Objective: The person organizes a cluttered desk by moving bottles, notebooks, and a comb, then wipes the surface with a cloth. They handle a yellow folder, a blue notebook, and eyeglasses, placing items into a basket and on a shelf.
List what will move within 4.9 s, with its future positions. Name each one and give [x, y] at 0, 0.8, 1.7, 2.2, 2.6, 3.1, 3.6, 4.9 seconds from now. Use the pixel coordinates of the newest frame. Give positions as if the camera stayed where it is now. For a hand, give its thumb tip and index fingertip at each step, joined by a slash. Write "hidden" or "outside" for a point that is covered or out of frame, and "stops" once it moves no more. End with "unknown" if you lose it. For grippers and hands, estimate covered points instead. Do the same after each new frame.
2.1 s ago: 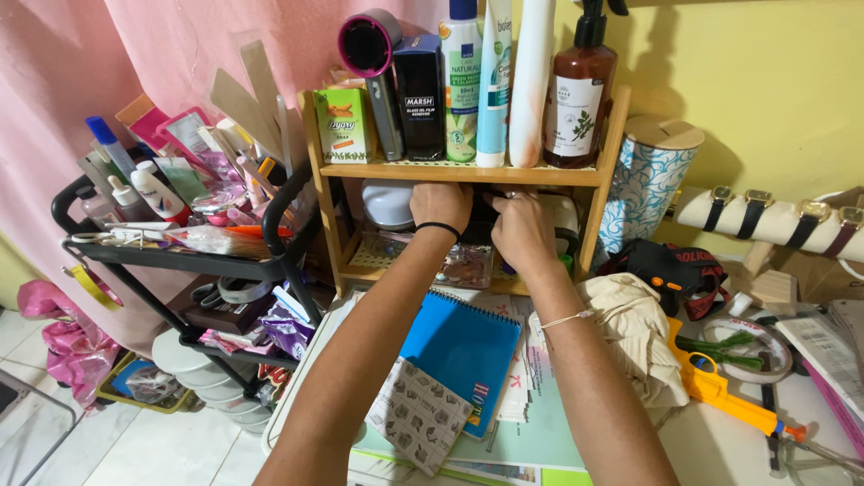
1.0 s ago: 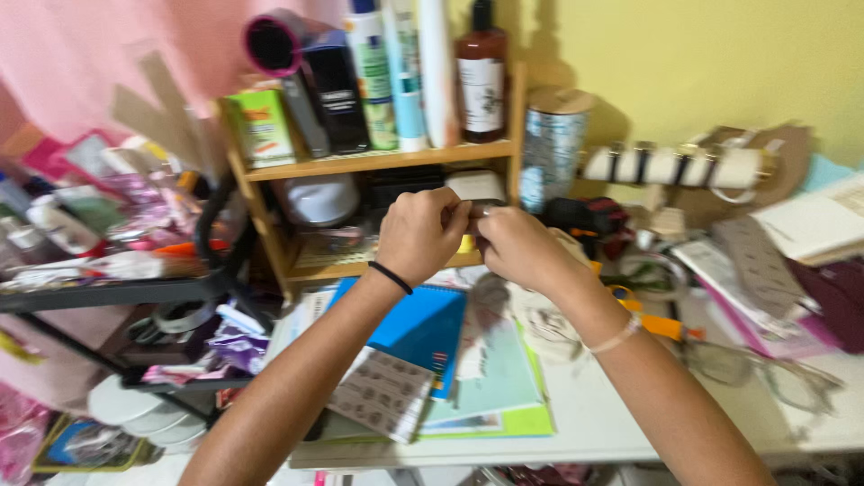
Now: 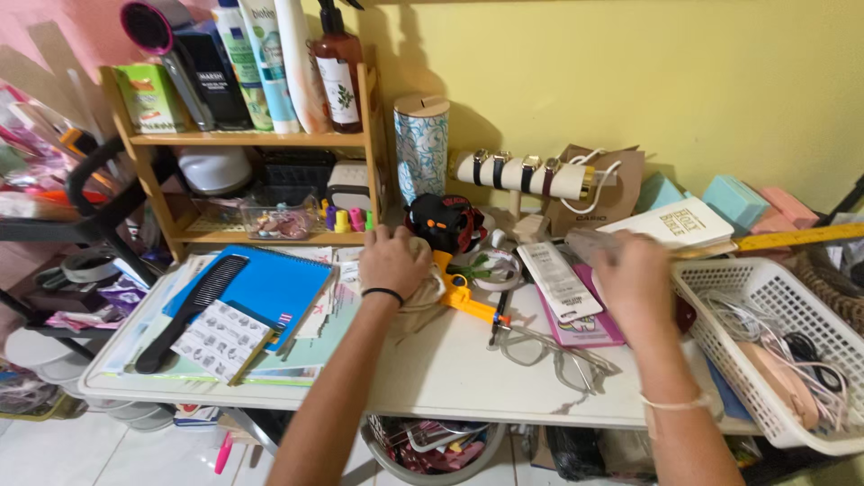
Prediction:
brown dotted pencil pouch: [597, 247] [370, 227] [386, 225] [462, 191] [486, 221] [491, 214] [493, 212] [506, 238]
beige cloth: [419, 286] [376, 289] [376, 289] [409, 269] [421, 271] [425, 270] [431, 262] [363, 289]
small yellow notepad with patterned cover: [221, 340] [221, 340] [221, 340] [221, 340] [221, 340] [221, 340] [221, 340] [204, 337]
left hand: [426, 248]/[404, 237] [344, 209]/[376, 195] [396, 213]/[408, 218] [409, 217]/[409, 222] [425, 232]/[409, 228] [420, 224]/[405, 226] [445, 266]/[403, 224] [258, 235]/[277, 211]
right hand: [597, 250]/[607, 245] [395, 250]/[404, 225] [405, 258]/[420, 221] [461, 233]/[486, 208] [504, 255]/[504, 220] [482, 250]/[484, 232] [478, 248]/[478, 236] [195, 373]/[204, 333]

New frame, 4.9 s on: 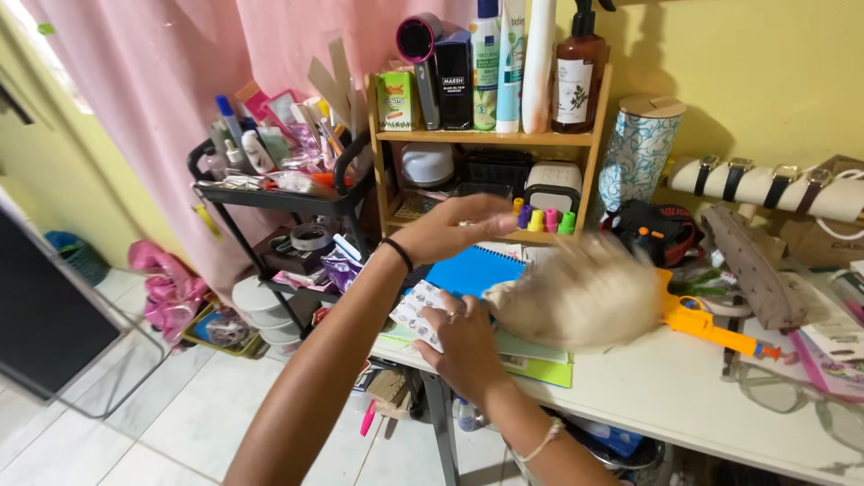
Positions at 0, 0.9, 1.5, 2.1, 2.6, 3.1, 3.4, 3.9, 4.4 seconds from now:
beige cloth: [578, 294] [612, 301] stops
small yellow notepad with patterned cover: [424, 313] [435, 172] [502, 169] [493, 176] [491, 177] [505, 185] stops
left hand: [500, 228]/[504, 207] [423, 180]/[422, 165] [484, 163]/[492, 154] [460, 173]/[465, 170] [476, 223]/[466, 191] [484, 168]/[494, 165] [487, 172]/[495, 164] [497, 172]/[507, 165] [489, 162]/[500, 159]
right hand: [417, 344]/[425, 309] [493, 223]/[497, 196] [485, 227]/[499, 204] [491, 225]/[504, 194] [494, 225]/[504, 179] [492, 227]/[500, 199] [491, 227]/[501, 197] [495, 228]/[499, 202] [497, 226]/[503, 196]

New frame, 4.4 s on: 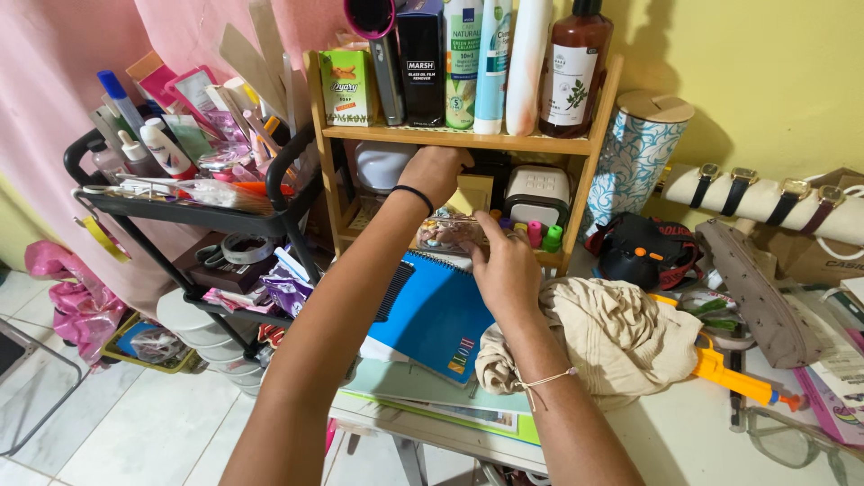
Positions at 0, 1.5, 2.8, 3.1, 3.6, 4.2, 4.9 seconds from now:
beige cloth: [607, 337] [607, 337] [609, 342] [611, 372] [700, 339] [570, 328] [593, 283]
black comb: [393, 293] [348, 334] [332, 332] [335, 324] stops
left hand: [457, 166]/[469, 162] [390, 267]/[365, 275] [375, 269]/[337, 269] [382, 252]/[371, 243] [706, 397]/[696, 325] [619, 372]/[584, 296] [602, 309]/[579, 267]
right hand: [471, 248]/[477, 212] [471, 285]/[479, 279] [473, 313]/[501, 281] [581, 333]/[603, 298] [818, 327]/[758, 288] [656, 336]/[647, 310] [703, 320]/[704, 301]

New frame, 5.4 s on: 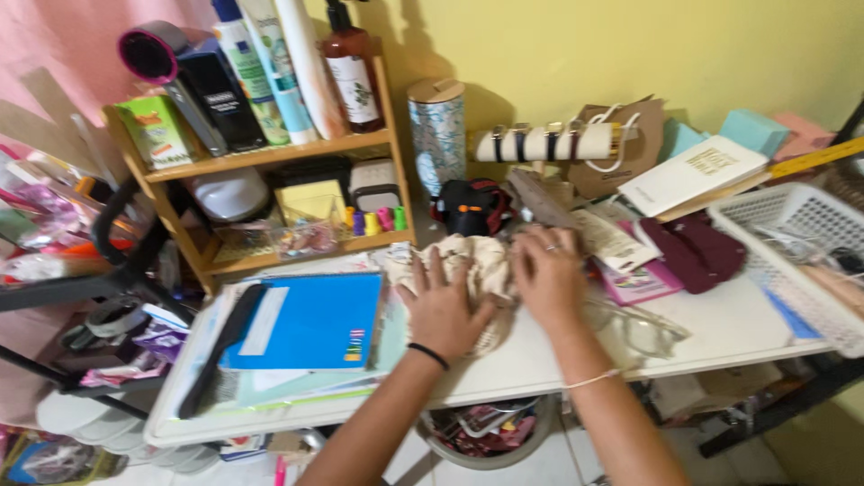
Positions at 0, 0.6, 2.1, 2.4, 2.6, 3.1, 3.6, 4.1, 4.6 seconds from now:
beige cloth: [459, 283] [457, 275] [414, 220] [570, 196] [567, 212] stops
black comb: [223, 348] [223, 348] [223, 348] [223, 348] [223, 348] [212, 355] [213, 346] [229, 336] [213, 365]
stack of papers and folders with blue notebook: [305, 324] [305, 324] [305, 324] [305, 324] [305, 324] [305, 324] [319, 319] [325, 319] [323, 326]
left hand: [494, 301]/[468, 256] [479, 287]/[467, 253] [415, 250]/[394, 241] [492, 212]/[486, 196] [356, 261]/[341, 248] [248, 329]/[212, 339] [246, 322]/[195, 343] [236, 311]/[208, 323] [227, 348]/[216, 318]
right hand: [518, 247]/[519, 240] [509, 264]/[504, 241] [493, 273]/[497, 248] [487, 278]/[498, 245] [494, 259]/[502, 243] [441, 303]/[447, 290] [400, 287]/[411, 265] [410, 279]/[417, 271] [418, 275]/[427, 271]

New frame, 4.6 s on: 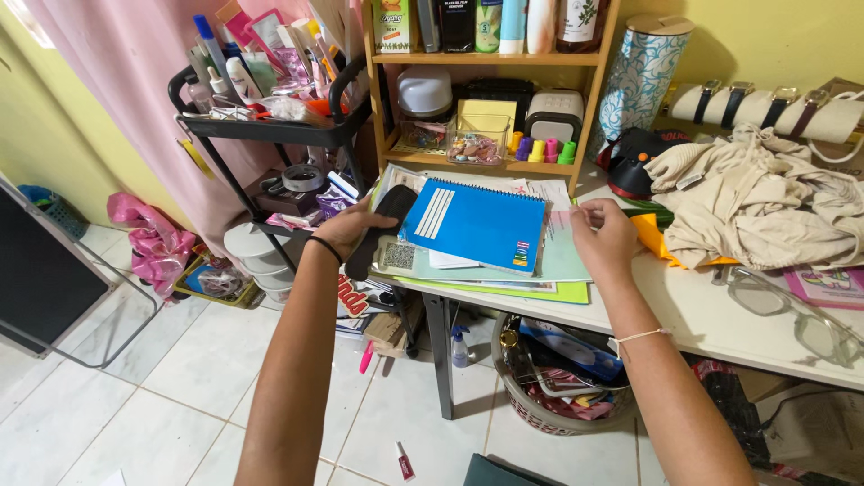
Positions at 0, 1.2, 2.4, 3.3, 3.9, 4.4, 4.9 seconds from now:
black comb: [379, 231] [258, 126] [428, 211] [286, 122] hidden hidden hidden
left hand: [392, 222]/[381, 199] [264, 142]/[257, 119] [417, 228]/[442, 185] [279, 135]/[281, 118] [287, 136]/[285, 109] [384, 208]/[367, 220] [391, 202]/[381, 216]
right hand: [574, 208]/[582, 208] [403, 256]/[423, 222] [474, 174]/[458, 201] [441, 194]/[432, 210] [439, 190]/[434, 200] [512, 210]/[528, 197] [543, 219]/[560, 219]

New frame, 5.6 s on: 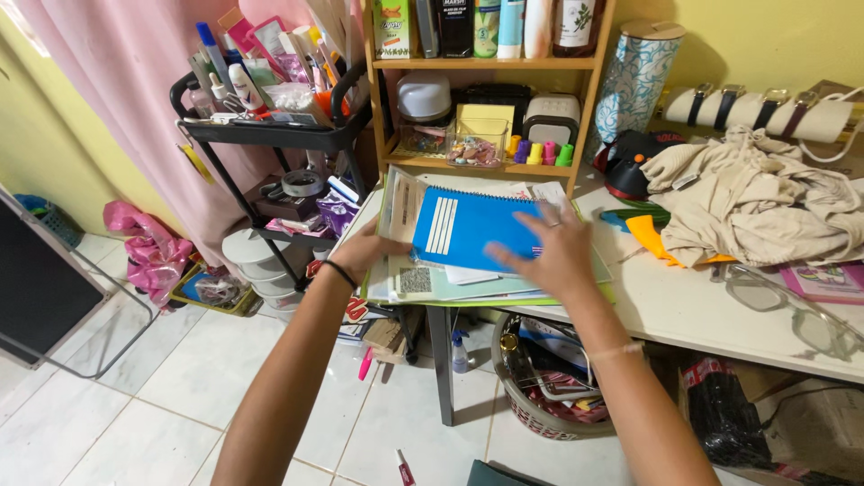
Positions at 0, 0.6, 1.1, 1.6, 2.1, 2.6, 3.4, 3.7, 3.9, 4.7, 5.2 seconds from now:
brown dotted pencil pouch: hidden hidden hidden hidden hidden hidden hidden hidden hidden [746, 172] [674, 224]
beige cloth: [749, 200] [749, 200] [749, 200] [749, 200] [749, 200] [749, 200] [749, 200] [728, 189] [698, 177] [721, 104] [549, 41]
stack of papers and folders with blue notebook: [475, 235] [489, 241] [495, 247] [497, 247] [470, 260] [538, 237] outside outside outside outside outside
left hand: [408, 248]/[405, 212] [404, 263]/[406, 225] [405, 273]/[407, 239] [407, 274]/[408, 240] [371, 285]/[371, 254] [409, 253]/[417, 226] [746, 156]/[728, 139] [757, 219]/[766, 177] [720, 156]/[697, 149] [716, 9]/[723, 47] outside
right hand: [490, 255]/[517, 216] [489, 283]/[457, 253] [552, 205]/[568, 178] [551, 200]/[573, 176] [559, 188]/[573, 174] [639, 212]/[612, 216] outside outside outside [741, 247]/[775, 210] [714, 241]/[700, 202]

